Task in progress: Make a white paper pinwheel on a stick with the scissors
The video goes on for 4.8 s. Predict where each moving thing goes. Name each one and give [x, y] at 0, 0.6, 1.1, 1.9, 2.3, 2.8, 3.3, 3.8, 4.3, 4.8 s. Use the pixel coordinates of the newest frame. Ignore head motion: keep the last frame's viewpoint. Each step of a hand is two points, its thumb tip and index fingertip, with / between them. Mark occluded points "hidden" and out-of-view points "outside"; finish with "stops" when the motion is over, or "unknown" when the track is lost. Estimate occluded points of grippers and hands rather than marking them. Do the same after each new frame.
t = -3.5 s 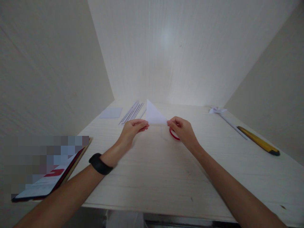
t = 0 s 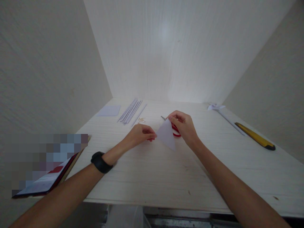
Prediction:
white paper square: [166, 134] [153, 113] [154, 114] [150, 119] [147, 122] [147, 122] [150, 125] [152, 125] stops
left hand: [157, 136]/[155, 138] [150, 121]/[148, 122] [150, 121]/[149, 122] [149, 121]/[150, 120] [150, 120]/[149, 119] [151, 119]/[148, 119] [153, 122]/[151, 121] [154, 123]/[152, 121] [155, 124]/[153, 122] [150, 117]/[152, 117]
right hand: [169, 117]/[168, 121] [164, 123]/[164, 115] [165, 121]/[162, 116] [161, 123]/[159, 119] [159, 126]/[155, 122] [160, 127]/[156, 125] [160, 124]/[160, 128] [163, 123]/[165, 130] [161, 123]/[164, 130] [162, 122]/[163, 128]

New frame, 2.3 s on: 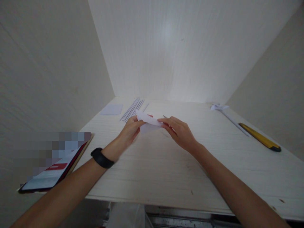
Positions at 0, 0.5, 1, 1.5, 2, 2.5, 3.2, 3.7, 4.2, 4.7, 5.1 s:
white paper square: [149, 121] [150, 121] [153, 124] [154, 124] [156, 125] [157, 124] [157, 122] [158, 125] [162, 117] [159, 118] [158, 124]
left hand: [152, 119]/[152, 118] [153, 118]/[151, 118] [155, 121]/[153, 120] [156, 122]/[154, 120] [158, 123]/[156, 121] [152, 116]/[154, 116] [157, 123]/[156, 119] [157, 126]/[156, 125] [157, 124]/[158, 123] [157, 122]/[158, 123] [156, 121]/[157, 123]
right hand: [162, 125]/[157, 121] [162, 126]/[159, 124] [162, 123]/[163, 127] [165, 122]/[167, 129] [164, 122]/[166, 129] [165, 121]/[165, 127] [166, 120]/[165, 126] [162, 124]/[163, 126] [168, 117]/[169, 118] [166, 121]/[162, 116] [167, 124]/[159, 119]

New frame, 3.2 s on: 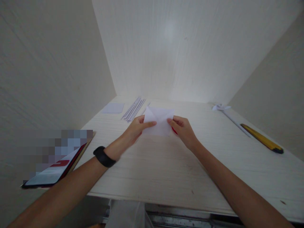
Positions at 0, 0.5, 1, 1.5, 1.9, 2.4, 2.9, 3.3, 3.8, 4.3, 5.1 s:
white paper square: [159, 122] [160, 125] [164, 117] [161, 118] [160, 123] [161, 124] [158, 126] [158, 125] [160, 125] [160, 125] [160, 127]
left hand: [158, 122]/[157, 118] [159, 125]/[158, 124] [159, 123]/[159, 122] [159, 121]/[159, 122] [158, 121]/[158, 122] [153, 113]/[157, 120] [157, 123]/[158, 121] [159, 124]/[158, 120] [155, 118]/[154, 118] [156, 119]/[154, 119] [158, 123]/[156, 123]
right hand: [167, 119]/[166, 125] [163, 123]/[164, 125] [170, 116]/[171, 118] [167, 120]/[164, 116] [169, 123]/[161, 118] [170, 123]/[162, 120] [170, 128]/[160, 121] [164, 121]/[164, 122] [166, 121]/[166, 123] [166, 121]/[166, 123] [164, 124]/[164, 125]

